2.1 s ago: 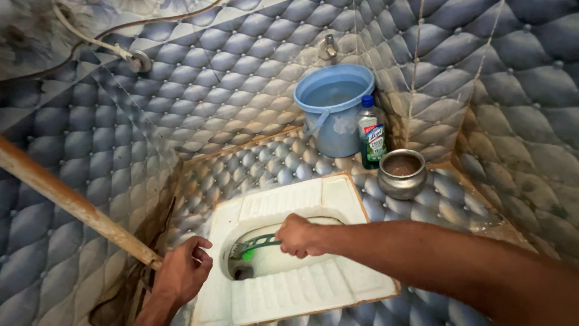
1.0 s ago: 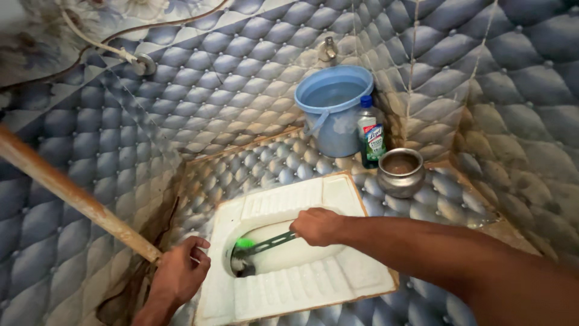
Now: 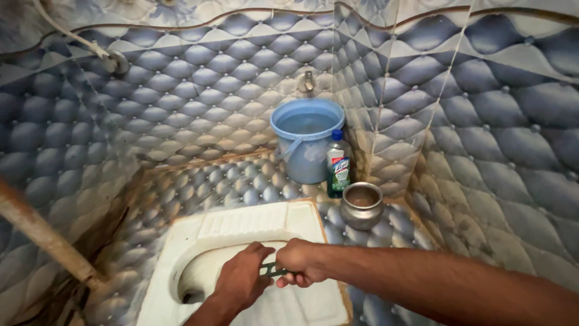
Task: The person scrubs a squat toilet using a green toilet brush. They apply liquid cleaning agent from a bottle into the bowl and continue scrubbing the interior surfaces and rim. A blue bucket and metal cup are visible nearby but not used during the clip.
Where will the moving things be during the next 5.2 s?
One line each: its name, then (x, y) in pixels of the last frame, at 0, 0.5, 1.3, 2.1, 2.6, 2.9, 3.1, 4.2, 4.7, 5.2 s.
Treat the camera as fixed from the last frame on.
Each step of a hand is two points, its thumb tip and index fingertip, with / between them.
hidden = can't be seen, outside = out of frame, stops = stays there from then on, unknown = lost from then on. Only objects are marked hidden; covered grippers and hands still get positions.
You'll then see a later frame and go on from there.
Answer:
green toilet brush: (271, 269) (252, 238) (225, 233) (219, 238) (211, 245) (212, 251) (209, 247) (180, 225) (166, 236) (169, 238)
cleaner bottle with blue cap: (338, 167) (338, 167) (337, 168) (337, 170) (335, 172) (328, 178) (322, 165) (295, 191) (314, 184) (307, 179)
left hand: (270, 281)/(273, 250) (265, 222)/(260, 226) (219, 208)/(222, 223) (216, 215)/(216, 227) (212, 239)/(201, 231) (213, 244)/(200, 239) (215, 239)/(202, 234) (157, 217)/(147, 214) (137, 230)/(129, 232) (135, 232)/(128, 236)
right hand: (279, 265)/(277, 274) (316, 155)/(327, 145) (337, 129)/(341, 131) (327, 158)/(334, 146) (332, 173)/(342, 154) (322, 171)/(335, 155) (314, 158)/(331, 141) (274, 201)/(275, 175) (290, 194)/(276, 181) (273, 190)/(271, 187)

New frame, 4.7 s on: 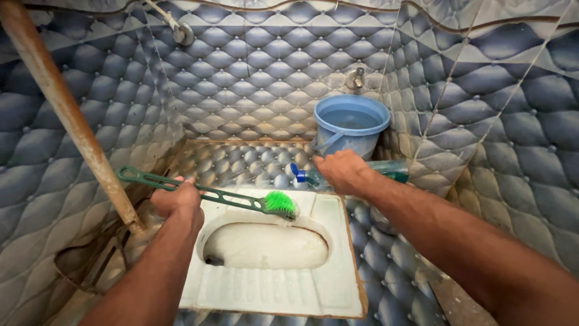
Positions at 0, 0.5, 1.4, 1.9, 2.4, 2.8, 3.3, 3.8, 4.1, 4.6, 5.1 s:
cleaner bottle with blue cap: (357, 175) (351, 168) (360, 170) (352, 170) (366, 173) (360, 173) (355, 179) (349, 177) (348, 179) (346, 180) (342, 182)
left hand: (186, 182)/(179, 182) (184, 183)/(178, 185) (179, 178)/(174, 186) (176, 176)/(172, 186) (173, 175)/(171, 188) (176, 172)/(174, 188) (178, 166)/(177, 185) (170, 158)/(176, 177) (169, 156)/(178, 175) stops
right hand: (334, 178)/(323, 163) (319, 171)/(317, 168) (328, 174)/(329, 175) (320, 174)/(319, 175) (331, 174)/(333, 175) (329, 177)/(329, 177) (332, 182)/(328, 180) (324, 183)/(321, 185) (319, 185)/(316, 186) (317, 186)/(313, 187) (314, 188)/(310, 188)

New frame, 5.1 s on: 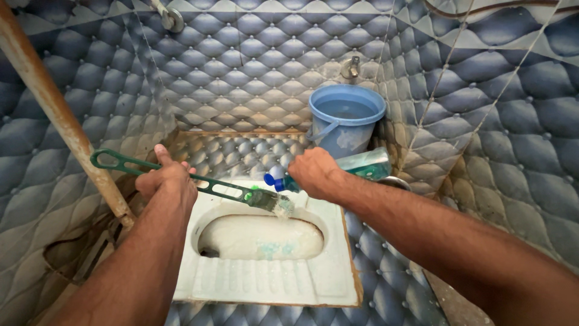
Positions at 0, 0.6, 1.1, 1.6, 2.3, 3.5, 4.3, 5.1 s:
green toilet brush: (194, 181) (190, 180) (188, 179) (188, 178) (188, 184) (212, 185) (307, 197) (328, 220)
cleaner bottle with blue cap: (338, 172) (343, 172) (342, 173) (337, 181) (364, 174) (376, 142) (379, 159) (386, 159)
left hand: (158, 146)/(168, 166) (152, 146)/(165, 166) (151, 147)/(164, 165) (150, 147)/(161, 167) (156, 148)/(161, 170) (195, 144)/(195, 155) (336, 195)/(314, 187) (328, 229)/(330, 213)
right hand: (310, 178)/(306, 178) (312, 179)/(308, 179) (311, 179)/(308, 180) (315, 183)/(315, 156) (353, 153)/(372, 100) (365, 140)/(381, 103) (369, 143)/(387, 113) (334, 205)/(332, 216)

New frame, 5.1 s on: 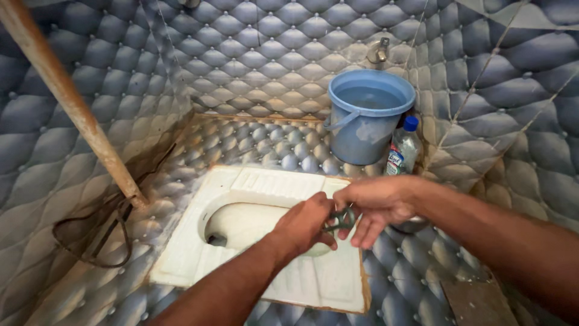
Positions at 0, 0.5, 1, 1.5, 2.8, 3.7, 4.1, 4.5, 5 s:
green toilet brush: (333, 222) (347, 239) (362, 230) (321, 228) (337, 229) (331, 230) (341, 238) (339, 234) (277, 235)
left hand: (332, 231)/(336, 214) (271, 204)/(271, 180) (201, 208)/(195, 188) (187, 211)/(180, 191) (217, 208)/(212, 187) (219, 205)/(214, 186) (210, 204)/(206, 186) (205, 211)/(201, 192) (211, 214)/(207, 195)
right hand: (339, 207)/(337, 218) (382, 247)/(376, 236) (394, 242)/(386, 226) (352, 237)/(345, 228) (384, 245)/(362, 218) (374, 255)/(352, 229) (382, 271)/(363, 241) (376, 254)/(362, 232) (309, 252)/(291, 230)

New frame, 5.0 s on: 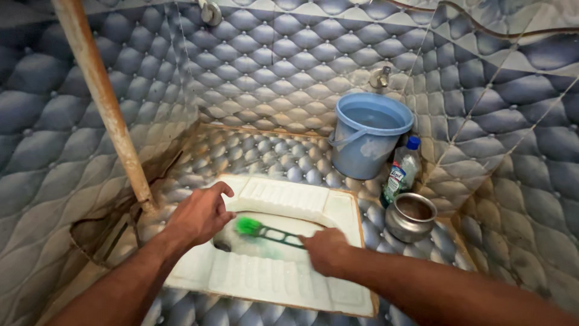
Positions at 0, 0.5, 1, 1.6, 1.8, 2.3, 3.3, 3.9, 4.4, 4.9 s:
green toilet brush: (288, 239) (363, 242) (342, 254) (339, 249) (338, 243) (324, 255) (293, 259) (287, 239) (273, 238) (280, 232)
left hand: (232, 215)/(228, 197) (227, 217)/(223, 198) (240, 215)/(236, 196) (305, 268)/(305, 293) (306, 266)/(310, 293) (360, 267)/(365, 286) (290, 268)/(301, 249) (284, 248)/(290, 240) (274, 249)/(278, 234) (282, 236)/(274, 232)
right hand: (319, 256)/(300, 236) (402, 252)/(377, 243) (371, 283)/(364, 266) (357, 288)/(354, 279) (371, 265)/(337, 232) (339, 289)/(341, 221) (394, 177)/(400, 181) (413, 172)/(417, 178) (425, 170)/(429, 179) (430, 172)/(433, 180)

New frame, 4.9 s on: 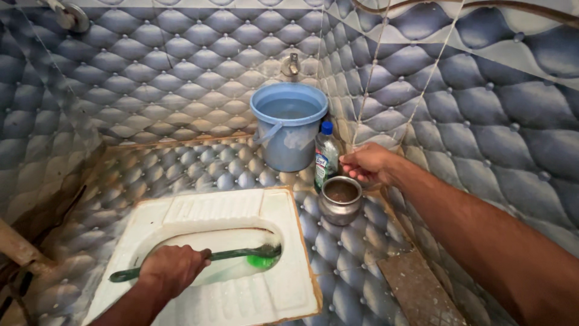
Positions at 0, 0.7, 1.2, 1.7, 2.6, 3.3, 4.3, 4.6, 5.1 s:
green toilet brush: (204, 258) (204, 262) (199, 268) (171, 266) (201, 262) (185, 266) (196, 264) (145, 272) (194, 261)
left hand: (205, 263)/(198, 259) (194, 263)/(183, 275) (195, 266)/(175, 294) (172, 261)/(156, 273) (198, 257)/(181, 268) (186, 262)/(170, 273) (194, 260)/(180, 273) (141, 268)/(125, 281) (195, 253)/(181, 261)
right hand: (342, 159)/(345, 167) (340, 157)/(344, 165) (341, 157)/(344, 165) (348, 159)/(350, 167) (338, 160)/(343, 167) (334, 160)/(338, 167) (330, 162)/(334, 167) (330, 164)/(334, 169) (286, 192)/(292, 198)

